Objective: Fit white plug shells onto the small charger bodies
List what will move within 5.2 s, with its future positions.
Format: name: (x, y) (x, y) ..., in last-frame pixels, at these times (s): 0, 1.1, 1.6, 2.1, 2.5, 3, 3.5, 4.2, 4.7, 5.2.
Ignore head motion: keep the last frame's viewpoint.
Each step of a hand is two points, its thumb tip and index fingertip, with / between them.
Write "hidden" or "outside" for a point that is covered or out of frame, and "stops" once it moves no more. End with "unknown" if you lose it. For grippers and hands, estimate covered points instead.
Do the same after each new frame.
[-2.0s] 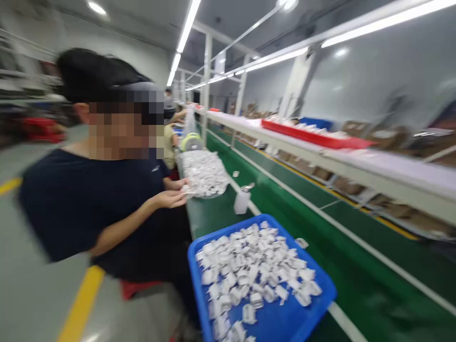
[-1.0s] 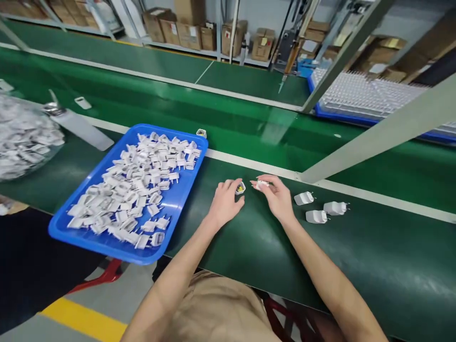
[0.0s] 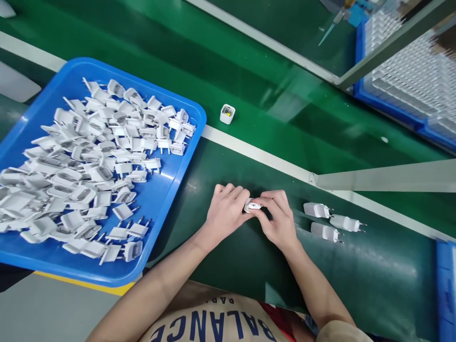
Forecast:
small white charger body: (248, 205) (293, 206) stops
white plug shell: (254, 205) (304, 207) stops
small white charger body: (227, 114) (228, 138) (232, 191) (223, 190) (241, 200) stops
white plug shell: hidden hidden hidden (213, 189) (258, 197) (250, 201) (251, 204) (250, 203) (250, 203) (263, 201)
left hand: (258, 203)/(244, 205) (230, 194)/(227, 177) (240, 191)/(240, 179) (243, 193)/(242, 185) (252, 201)/(247, 193) (250, 200)/(244, 198) (249, 200)/(243, 202) (246, 200)/(243, 203) (246, 200)/(243, 203) (258, 205)/(244, 202)
right hand: (253, 204)/(252, 203) (228, 140)/(231, 136) (118, 210)/(103, 203) (212, 193)/(209, 184) (255, 201)/(262, 190) (244, 200)/(248, 196) (247, 203)/(246, 201) (247, 201)/(246, 198) (248, 202)/(247, 201) (258, 195)/(260, 194)

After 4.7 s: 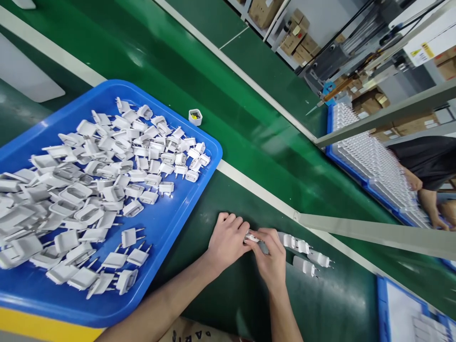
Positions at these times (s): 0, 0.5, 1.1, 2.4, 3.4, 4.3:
small white charger body: (249, 237) (250, 237) (248, 237) (249, 241) (261, 279) (261, 279)
white plug shell: (253, 237) (265, 238) (253, 237) (255, 240) hidden hidden
small white charger body: (195, 117) (195, 117) (195, 117) (195, 117) (195, 117) (232, 248)
white plug shell: hidden hidden hidden (118, 290) (172, 270) (241, 256)
left hand: (246, 232)/(244, 235) (255, 237)/(244, 234) (251, 232)/(244, 234) (258, 247)/(246, 234) (177, 276)/(171, 266) (229, 249)/(232, 245)
right hand: (251, 236)/(250, 235) (262, 232)/(262, 230) (253, 238)/(250, 235) (264, 221)/(264, 203) (234, 292)/(234, 260) (240, 255)/(235, 248)

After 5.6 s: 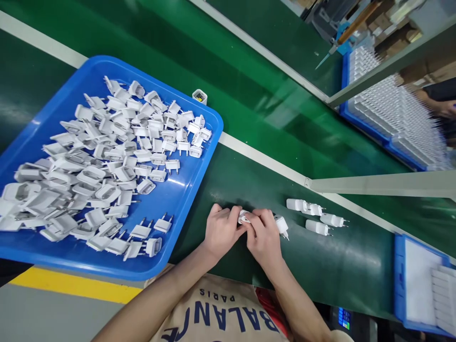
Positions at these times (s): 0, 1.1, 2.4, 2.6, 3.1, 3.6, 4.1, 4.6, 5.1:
small white charger body: (242, 219) (274, 224) stops
white plug shell: (245, 217) (283, 230) (283, 230) (283, 230) (283, 230) (283, 230) (283, 230) (283, 230) hidden
small white charger body: (200, 96) (223, 117) (219, 224) (217, 216) (220, 216) (221, 216) (221, 213) (222, 213) (296, 229)
white plug shell: hidden hidden (198, 210) (235, 208) (240, 217) (227, 215) (227, 215) (228, 215) hidden
left hand: (244, 215)/(240, 215) (218, 240)/(224, 238) (228, 220)/(220, 205) (227, 218)/(221, 207) (224, 217)/(222, 207) (222, 216)/(223, 209) (221, 215)/(222, 208) (219, 213)/(222, 208) (233, 218)/(228, 206)
right hand: (250, 219)/(241, 217) (227, 126)/(224, 108) (191, 213)/(184, 206) (229, 209)/(237, 201) (235, 218)/(234, 211) (224, 216)/(227, 215) (224, 214)/(227, 216) (225, 214)/(226, 217) (277, 217)/(273, 211)

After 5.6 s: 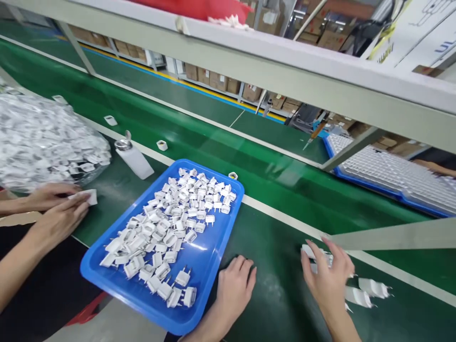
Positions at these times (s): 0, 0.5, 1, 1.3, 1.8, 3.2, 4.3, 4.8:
small white charger body: (233, 176) (245, 183) (250, 263) (249, 266) (253, 263) (252, 267) hidden hidden
white plug shell: hidden hidden hidden (202, 215) (268, 264) (256, 267) hidden hidden
small white charger body: (162, 145) (162, 145) (162, 145) (162, 145) (162, 145) (162, 145) (162, 145) (219, 194)
left hand: (250, 266)/(253, 265) (249, 271)/(252, 266) (246, 270)/(249, 250) (250, 269)/(249, 251) (251, 266)/(251, 254) (253, 268)/(253, 258) (247, 263)/(250, 255) (235, 217)/(236, 207)
right hand: (302, 245)/(302, 237) (245, 184)/(240, 180) (240, 234)/(227, 224) (208, 224)/(201, 223) (262, 260)/(260, 257) (258, 264)/(251, 263) (246, 187)/(238, 177) unknown

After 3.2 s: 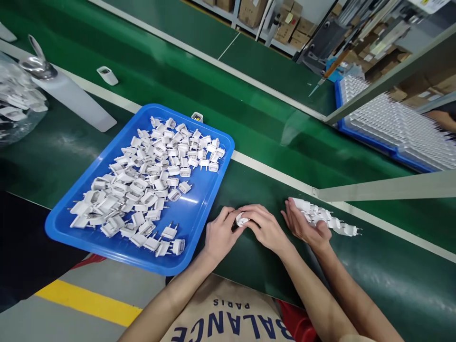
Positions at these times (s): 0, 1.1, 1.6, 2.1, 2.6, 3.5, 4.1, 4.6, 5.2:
small white charger body: (239, 220) hidden hidden (308, 212) stops
white plug shell: (244, 219) hidden hidden (316, 213) stops
small white charger body: (197, 117) (197, 117) (245, 171) (277, 208) (283, 233) (274, 228) (265, 229) (266, 229) (272, 225)
white plug shell: hidden hidden hidden hidden hidden (266, 244) (270, 231) (271, 231) (279, 234)
small white charger body: (108, 75) (108, 75) (108, 75) (192, 90) (251, 210) (247, 208) stops
left hand: (240, 221)/(240, 213) (234, 218)/(238, 211) (220, 174)/(221, 162) (209, 80)/(204, 86) (242, 218)/(251, 204) (268, 253)/(272, 235) (264, 232)/(267, 225) (269, 232)/(267, 226) (280, 240)/(274, 225)
right hand: (245, 219)/(238, 218) (236, 140)/(226, 128) unknown

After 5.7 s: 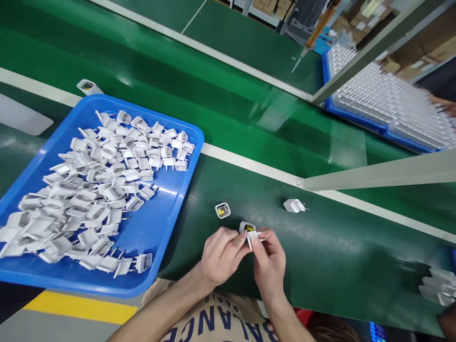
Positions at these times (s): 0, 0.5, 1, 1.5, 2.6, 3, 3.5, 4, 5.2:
small white charger body: (247, 228) (247, 230) (246, 230) (246, 230) (282, 218) stops
white plug shell: (252, 237) (258, 231) (252, 230) (251, 231) (290, 220) stops
small white charger body: (223, 210) (223, 210) (223, 210) (223, 210) (229, 220) (228, 227) (226, 231) stops
white plug shell: hidden hidden hidden hidden hidden (178, 195) (226, 235) (224, 237) (230, 234)
left hand: (247, 242)/(247, 234) (250, 244)/(246, 220) (246, 234)/(247, 223) (246, 232)/(247, 224) (224, 231)/(227, 213) (227, 230)/(225, 218) (231, 233)/(223, 228) (223, 233)/(227, 224) (230, 232)/(229, 225)
right hand: (254, 236)/(257, 243) (256, 233)/(257, 232) (253, 230)/(249, 228) (252, 232)/(246, 230) (153, 216)/(151, 206) (169, 209)/(176, 195) (222, 240)/(223, 226) (222, 237)/(223, 232) (229, 234)/(226, 237)

